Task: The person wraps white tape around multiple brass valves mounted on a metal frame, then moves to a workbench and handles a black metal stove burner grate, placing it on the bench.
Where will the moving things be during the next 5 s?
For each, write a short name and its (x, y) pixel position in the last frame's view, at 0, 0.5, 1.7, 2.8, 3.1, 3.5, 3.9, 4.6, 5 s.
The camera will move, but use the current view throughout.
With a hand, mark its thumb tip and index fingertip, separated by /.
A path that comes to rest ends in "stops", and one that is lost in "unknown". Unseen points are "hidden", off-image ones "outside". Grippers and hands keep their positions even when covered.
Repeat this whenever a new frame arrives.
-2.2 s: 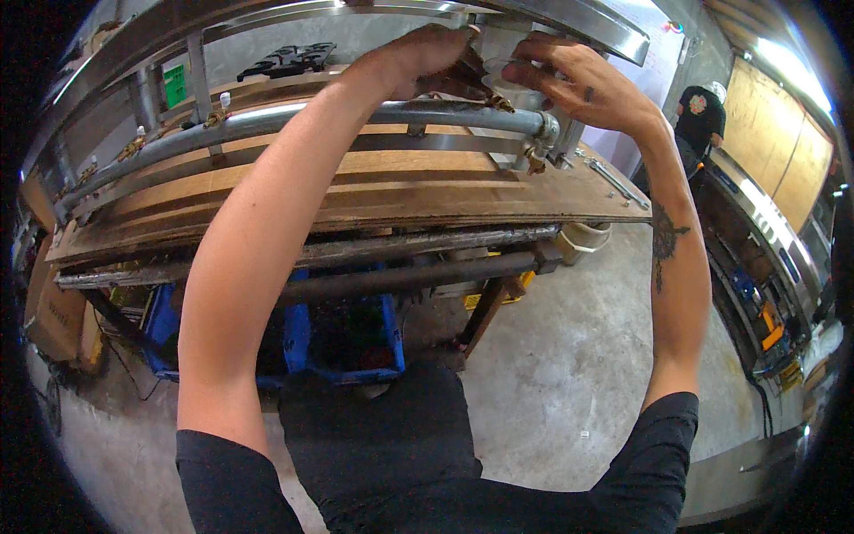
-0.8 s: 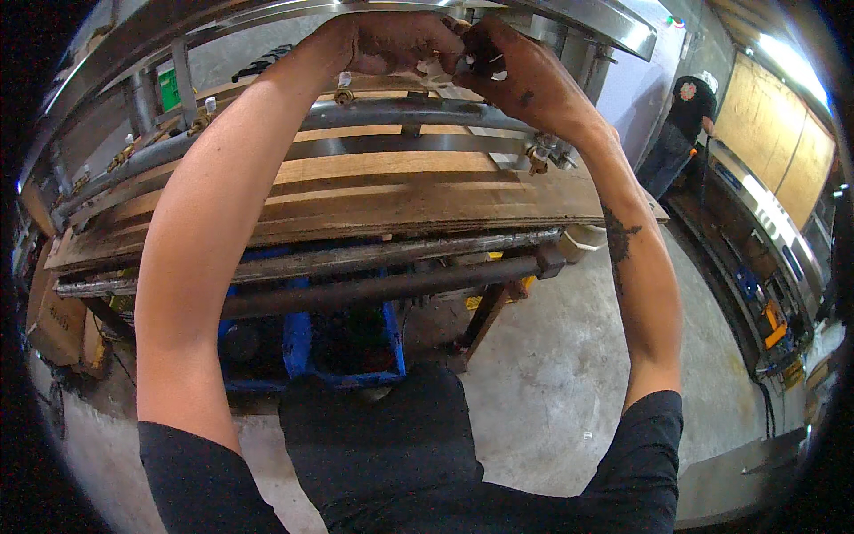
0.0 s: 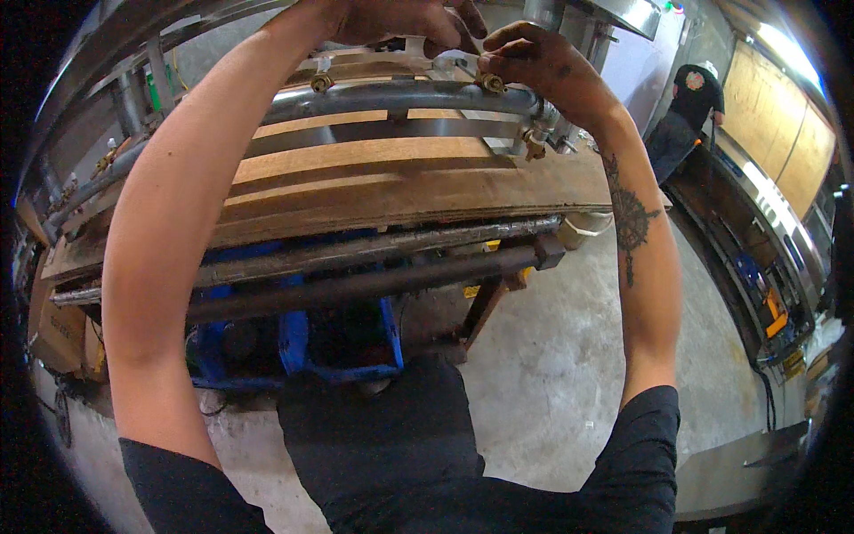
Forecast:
white tape roll: (451, 56) (443, 60) (461, 43) (503, 55) (526, 67) (529, 67) (528, 68) (529, 74) hidden
left hand: (445, 55)/(463, 47) (438, 60)/(453, 53) (439, 64)/(485, 39) (471, 64)/(469, 55) (475, 66)/(473, 52) (470, 67)/(469, 59) (465, 64)/(473, 52) (473, 65)/(478, 56) (473, 67)/(482, 59)
right hand: (487, 65)/(485, 53) (486, 66)/(483, 61) (500, 66)/(480, 54) (487, 65)/(503, 50) (516, 76)/(533, 61) (514, 78)/(533, 62) (518, 78)/(522, 51) (532, 81)/(526, 65) (530, 88)/(522, 70)

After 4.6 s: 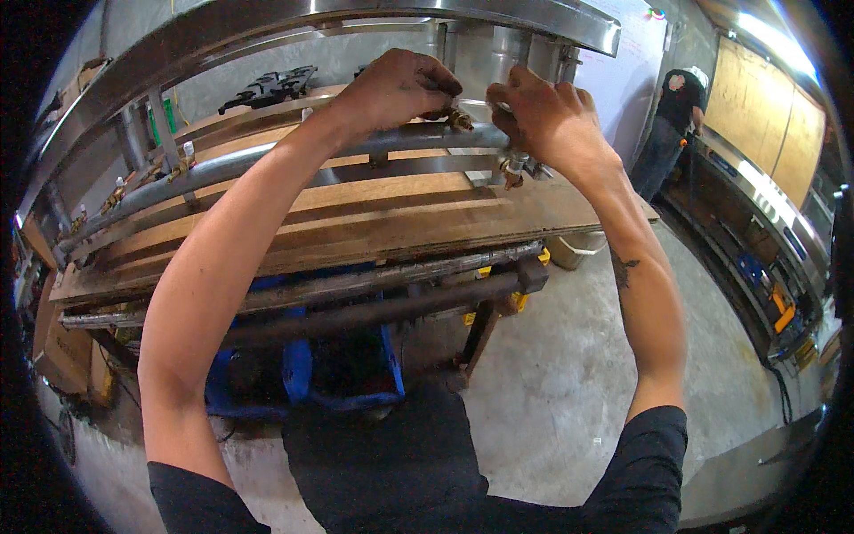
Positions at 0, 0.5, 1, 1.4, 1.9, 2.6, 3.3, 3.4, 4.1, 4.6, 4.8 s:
white tape roll: (502, 105) hidden hidden hidden hidden (605, 250) (618, 125) (641, 121) (815, 199) hidden hidden
left hand: (448, 103)/(452, 93) (448, 105)/(457, 96) (440, 105)/(474, 96) (447, 115)/(469, 103) (453, 112)/(469, 110) (460, 114)/(466, 96) (402, 107)/(418, 110) (352, 105)/(384, 111) (416, 167)/(388, 165) (423, 172)/(409, 170) (431, 160)/(418, 155)
right hand: (505, 113)/(499, 97) (502, 120)/(493, 103) (487, 110)/(485, 96) (484, 122)/(477, 101) (589, 98)/(585, 100) (608, 244)/(606, 240) (615, 223)/(612, 226) (633, 228)/(630, 232) (745, 340)/(733, 359) (753, 470)/(736, 497) (745, 504)/(723, 533)

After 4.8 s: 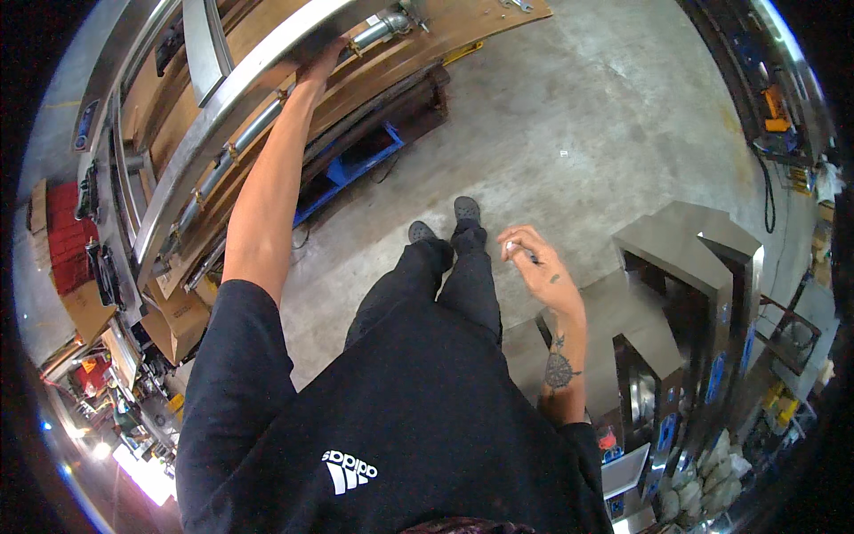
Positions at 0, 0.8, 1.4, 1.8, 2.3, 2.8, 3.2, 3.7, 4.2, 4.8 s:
white tape roll: (515, 247) (380, 237) (393, 157) (501, 41) outside outside stops
left hand: (346, 34)/(335, 27) (419, 205)/(400, 154) (410, 148)/(404, 129) (489, 72)/(473, 66) (444, 112)/(429, 110) (450, 244)/(440, 246) (453, 299)/(451, 296) (483, 356)/(487, 354) (504, 356)/(507, 349) (466, 358)/(465, 354)
right hand: (509, 246)/(506, 255) (452, 178)/(429, 177) (457, 171)/(463, 142) (519, 68)/(523, 65) (534, 5)/outside outside (546, 44)/(552, 36) (515, 161)/(517, 153) (485, 193)/(484, 182) (518, 191)/(521, 181)

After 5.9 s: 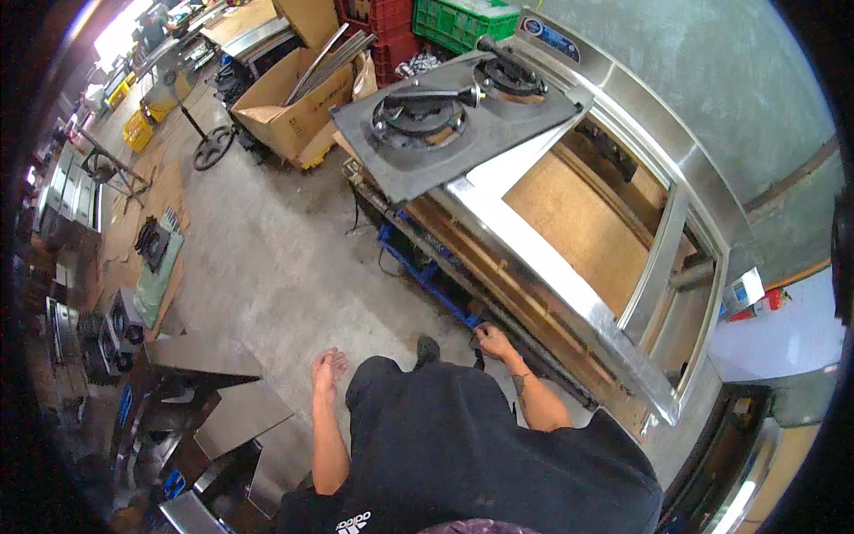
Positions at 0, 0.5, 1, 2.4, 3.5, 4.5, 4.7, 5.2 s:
black stove burner grate: (454, 113) (454, 113) (454, 113) (454, 113) (456, 108) (461, 95) (419, 15) (390, 60)
left hand: (331, 352)/(335, 349) (303, 178)/(308, 176) (242, 34)/outside (330, 98)/(336, 104) (364, 101)/(371, 112) (479, 61)/(490, 65) outside (417, 66)/(433, 86)
right hand: (477, 332)/(477, 332) (454, 309)/(456, 311) (424, 325)/(426, 334) (444, 303)/(441, 303) (458, 109)/(492, 130) (441, 125)/(452, 143) (398, 92)/(408, 104) (353, 36)/(362, 44)

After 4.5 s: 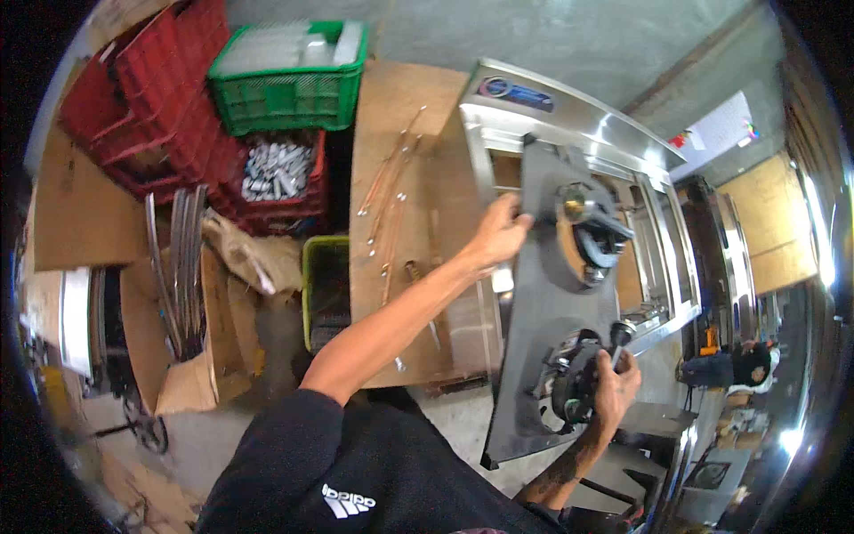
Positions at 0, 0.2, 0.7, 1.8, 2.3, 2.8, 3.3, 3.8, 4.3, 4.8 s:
black stove burner grate: (567, 294) (597, 304) (410, 293) (342, 222) (376, 160) (405, 121) (405, 115) (418, 106) (418, 96) (421, 82)
left hand: (531, 218)/(529, 206) (596, 188)/(596, 177) (478, 284)/(500, 286) (277, 210)/(302, 208) (344, 147)/(358, 159) (364, 111)/(371, 127) (365, 118)/(375, 125) (370, 102)/(372, 111) (375, 87)/(372, 98) (380, 82)/(376, 93)
right hand: (605, 353)/(611, 353) (625, 392)/(626, 387) (451, 374)/(472, 366) (366, 274)/(367, 261) (375, 181)/(384, 188) (410, 116)/(409, 133) (390, 128)/(401, 136) (442, 120)/(433, 116) (451, 96)/(441, 88) (459, 76)/(443, 71)

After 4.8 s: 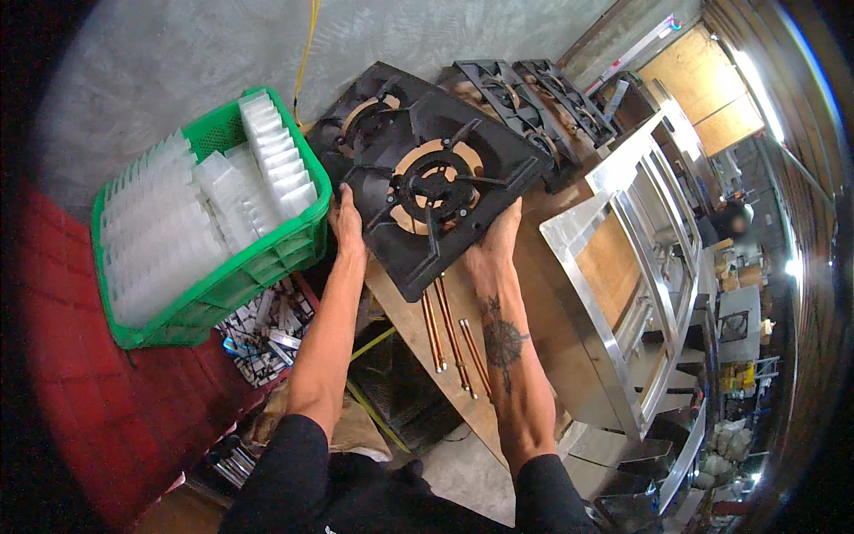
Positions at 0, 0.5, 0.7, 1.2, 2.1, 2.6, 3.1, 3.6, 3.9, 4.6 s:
black stove burner grate: (420, 171) (418, 160) (421, 161) (419, 167) (419, 171) (417, 177) (418, 179) (415, 173) (404, 167) (401, 182)
left hand: (346, 181)/(337, 188) (362, 154)/(347, 166) (345, 162)/(360, 162) (415, 210)/(414, 188) (432, 250)/(424, 236) (456, 337)/(442, 315) (445, 275)/(436, 254) (445, 261)/(440, 242) (434, 271)/(430, 252) (437, 270)/(433, 255)
right hand: (515, 180)/(483, 172) (513, 164)/(491, 155) (501, 165)/(487, 157) (493, 163)/(478, 153) (491, 163)/(477, 154) (488, 174)/(473, 168) (483, 187)/(467, 178) (481, 187)/(470, 181) (472, 187)/(459, 186) (458, 224)/(448, 221)

